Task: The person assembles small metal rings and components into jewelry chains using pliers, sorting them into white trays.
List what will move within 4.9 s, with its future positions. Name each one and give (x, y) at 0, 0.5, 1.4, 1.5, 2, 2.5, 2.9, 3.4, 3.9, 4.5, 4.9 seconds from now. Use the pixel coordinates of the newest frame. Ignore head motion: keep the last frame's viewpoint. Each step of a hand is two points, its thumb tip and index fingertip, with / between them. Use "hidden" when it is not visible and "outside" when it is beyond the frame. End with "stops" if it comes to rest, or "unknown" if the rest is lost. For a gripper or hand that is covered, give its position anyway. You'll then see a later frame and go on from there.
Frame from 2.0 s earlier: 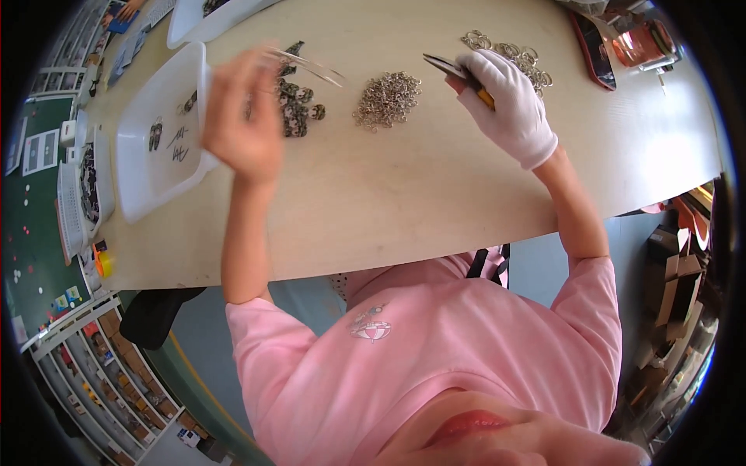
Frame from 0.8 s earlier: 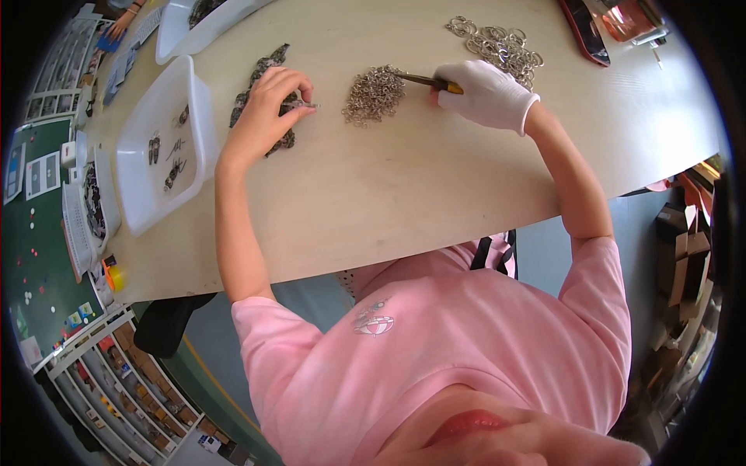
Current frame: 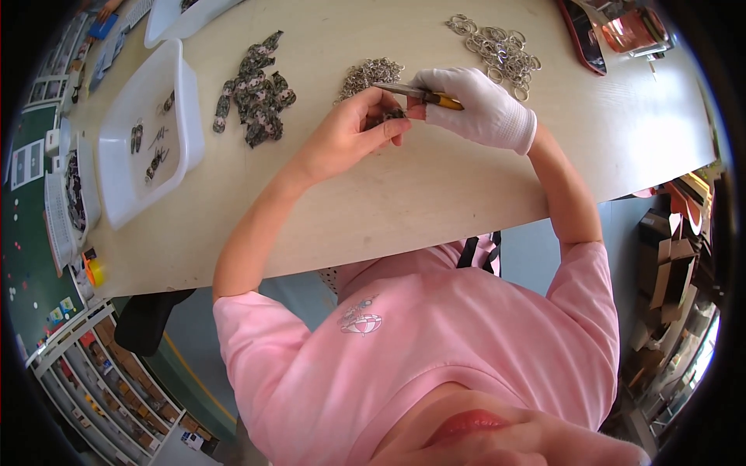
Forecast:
yellow-handled pliers: (422, 94) (420, 96) (480, 17) (475, 19) (447, 43) (440, 52) (450, 47) (457, 35) (475, 18) hidden hidden
silver key ring with chain: hidden hidden (460, 28) (460, 28) (425, 70) (420, 84) (429, 68) (441, 53) (449, 45) outside hidden
left hand: (407, 125)/(399, 117) (405, 129)/(397, 120) (395, 111)/(393, 103) (396, 111)/(394, 102) (399, 111)/(397, 100) (407, 111)/(403, 103) (405, 110)/(402, 101) (411, 114)/(410, 104) (409, 117)/(406, 110) (408, 123)/(406, 114) (409, 127)/(407, 119)
right hand: (426, 111)/(418, 101) (425, 113)/(415, 105) (468, 27)/(478, 20) (469, 26)/(479, 18) (434, 61)/(431, 65) (424, 72)/(423, 76) (429, 68)/(431, 66) (463, 45)/(441, 55) (456, 39)/(450, 30) unknown

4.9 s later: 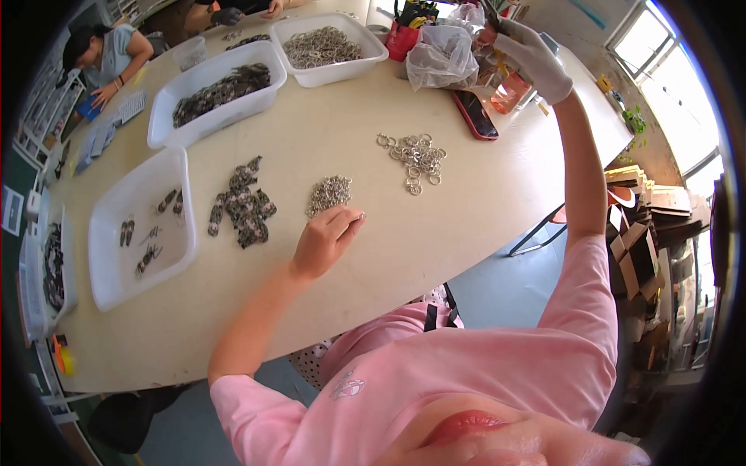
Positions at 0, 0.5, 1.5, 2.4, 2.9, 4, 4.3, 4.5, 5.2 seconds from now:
yellow-handled pliers: (493, 20) (488, 34) (384, 85) (388, 118) (386, 122) (380, 156) (376, 152) (375, 152) (366, 163)
camouflage figure charm: hidden hidden (350, 172) (345, 172) (330, 168) (324, 167) stops
silver key ring with chain: (479, 41) (475, 51) (381, 118) (352, 128) (354, 143) (331, 147) (333, 151) (333, 151) hidden
left hand: (360, 223)/(358, 217) (352, 221)/(351, 217) (350, 140)/(372, 144) (334, 144)/(352, 129) (314, 139)/(334, 123) (315, 133)/(326, 119) (313, 135)/(330, 121) (313, 134)/(330, 122) (311, 135)/(322, 128)
right hand: (492, 39)/(483, 32) (482, 48)/(473, 45) (381, 109)/(370, 102) (367, 141)/(370, 136) (373, 139)/(366, 148) (360, 170)/(366, 148) (357, 166)/(363, 146) (357, 165)/(362, 143) (342, 174)/(352, 155)

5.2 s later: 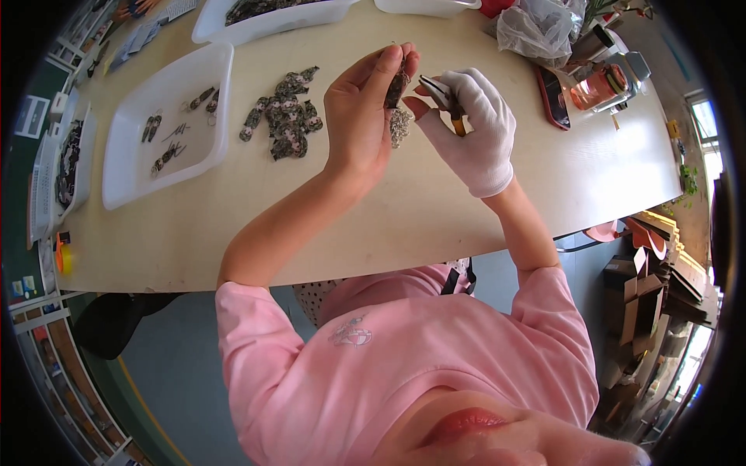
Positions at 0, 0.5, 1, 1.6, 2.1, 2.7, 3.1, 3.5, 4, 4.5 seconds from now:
yellow-handled pliers: (448, 100) (447, 93) (450, 97) (433, 106) (438, 109) (455, 108) (467, 101) (464, 106) (346, 255) (455, 89)
camouflage figure charm: (396, 89) (397, 91) (394, 90) (389, 88) (394, 92) (405, 86) (422, 70) (409, 47) (403, 74) (399, 92)
silver key ring with chain: hidden hidden hidden (399, 77) (404, 81) (415, 83) (447, 71) (419, 73) (405, 75) (421, 95)
left hand: (393, 49)/(405, 47) (392, 55)/(405, 48) (386, 55)/(400, 48) (380, 49)/(393, 41) (391, 51)/(407, 44) (414, 48)/(428, 43) (438, 77)/(442, 70) (429, 60)/(436, 56) (413, 62)/(418, 66) (412, 105)/(419, 98)
right hand: (416, 103)/(434, 86) (426, 98)/(435, 80) (429, 102)/(440, 87) (420, 111)/(432, 104) (422, 113)/(439, 110) (449, 115)/(461, 106) (477, 102)/(487, 90) (469, 113)/(479, 101) (357, 252)/(351, 242) (441, 89)/(434, 83)

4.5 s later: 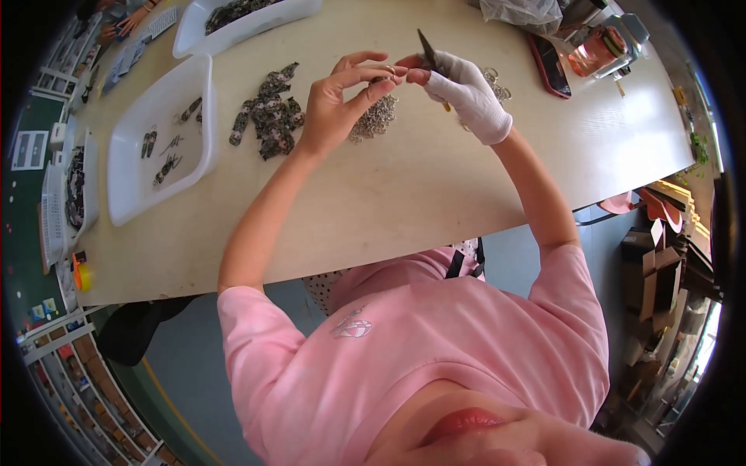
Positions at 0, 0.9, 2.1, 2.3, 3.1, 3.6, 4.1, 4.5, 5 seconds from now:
yellow-handled pliers: (434, 65) (443, 70) (429, 92) (437, 78) (407, 108) (410, 116) (456, 55) (407, 89) (408, 90)
camouflage figure charm: (375, 77) (365, 108) (358, 87) (356, 92) hidden hidden (156, 133) (183, 168) (183, 168)
silver key ring with chain: (399, 77) (418, 72) (371, 84) (368, 86) (376, 106) (376, 113) hidden hidden hidden
left hand: (390, 88)/(397, 80) (396, 102)/(397, 91) (370, 85)/(369, 69) (364, 84)/(366, 67) (384, 102)/(380, 85) (384, 108)/(384, 93) (143, 115)/(139, 114) (276, 88)/(264, 86) (291, 90)/(274, 79)
right hand: (417, 67)/(413, 62) (428, 72)/(418, 90) (428, 117)/(406, 98) (444, 97)/(419, 66) (418, 116)/(413, 98) (418, 121)/(419, 105) (455, 62)/(458, 58) (409, 99)/(406, 95) (404, 98)/(406, 93)

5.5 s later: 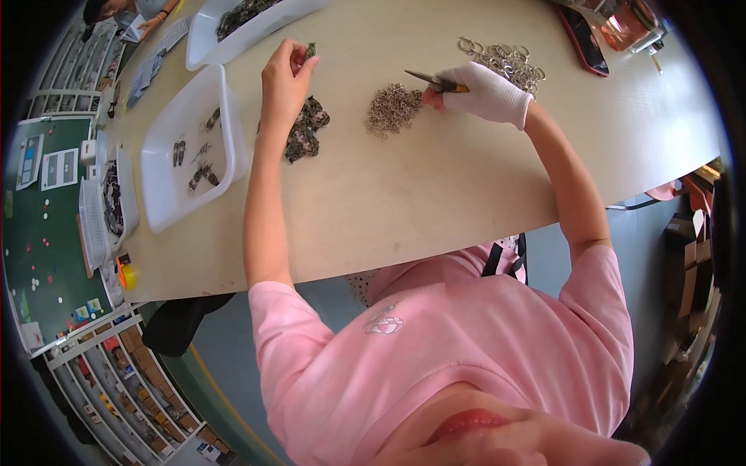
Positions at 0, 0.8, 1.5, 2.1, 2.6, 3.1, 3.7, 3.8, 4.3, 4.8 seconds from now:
yellow-handled pliers: (442, 83) (447, 64) (436, 80) (483, 38) (487, 41) (486, 41) (458, 48) (457, 50) (449, 64) (448, 61)
camouflage figure charm: (307, 54) (391, 87) (396, 113) (393, 110) (389, 108) (396, 108) (406, 108) (407, 108) (393, 103) (376, 98)
silver key ring with chain: hidden hidden hidden hidden hidden (475, 45) (436, 68) (437, 69) (428, 85) (429, 84)
small metal jump ring: hidden (426, 96) (415, 101) (421, 107) (418, 107) (421, 104) (416, 109) (417, 108) (419, 105) (412, 97)
left hand: (319, 60)/(306, 56) (397, 80)/(388, 75) (414, 114)/(410, 106) (418, 112)/(413, 106) (415, 108)/(416, 111) (417, 111)/(400, 112) (407, 119)/(409, 108) (408, 118)/(411, 108) (416, 115)/(416, 103) (407, 104)/(407, 91)
right hand: (441, 98)/(432, 98) (433, 87)/(419, 66) (426, 102)/(416, 88) (473, 48)/(477, 49) (481, 48)/(491, 46) (482, 46)/(492, 44) (455, 56)/(444, 68) (453, 59)/(443, 72) (441, 76)/(435, 85) (442, 76)/(433, 84)

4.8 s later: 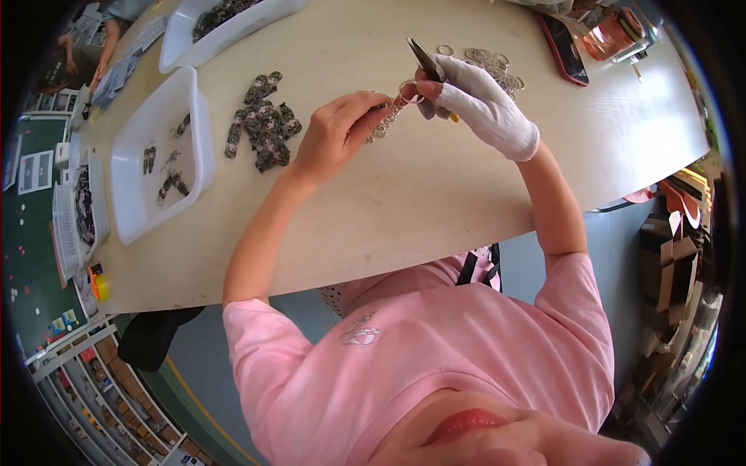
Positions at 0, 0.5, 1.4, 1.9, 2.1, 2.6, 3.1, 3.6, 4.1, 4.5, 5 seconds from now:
yellow-handled pliers: (431, 70) (429, 90) (385, 113) (386, 114) (386, 117) (389, 120) (437, 75) (411, 98) (382, 110) (387, 113) (432, 69)
camouflage figure charm: (353, 108) (334, 102) hidden hidden hidden (350, 124) (318, 100) (316, 94) (326, 105) (331, 109) (139, 102)
silver key ring with chain: (409, 93) (353, 115) hidden hidden hidden hidden (344, 96) (335, 90) (278, 76) (233, 69) (183, 65)
small metal jump ring: (390, 106) (345, 95) hidden hidden hidden hidden (326, 91) (324, 83) hidden hidden hidden
left hand: (385, 113)/(385, 100) (344, 92)/(344, 75) (356, 103)/(349, 87) (359, 107)/(353, 89) (361, 108)/(355, 91) (366, 113)/(362, 94) (327, 90)/(329, 73) (323, 86)/(324, 68) (333, 96)/(335, 78) (338, 99)/(343, 83) (157, 82)/(153, 74)
right hand: (424, 86)/(414, 94) (440, 105)/(424, 93) (403, 123)/(406, 112) (404, 117)/(408, 107) (402, 120)/(409, 108) (408, 122)/(416, 112) (449, 111)/(428, 85) (416, 124)/(389, 93) (398, 128)/(395, 97) (396, 127)/(408, 113) (429, 79)/(431, 71)

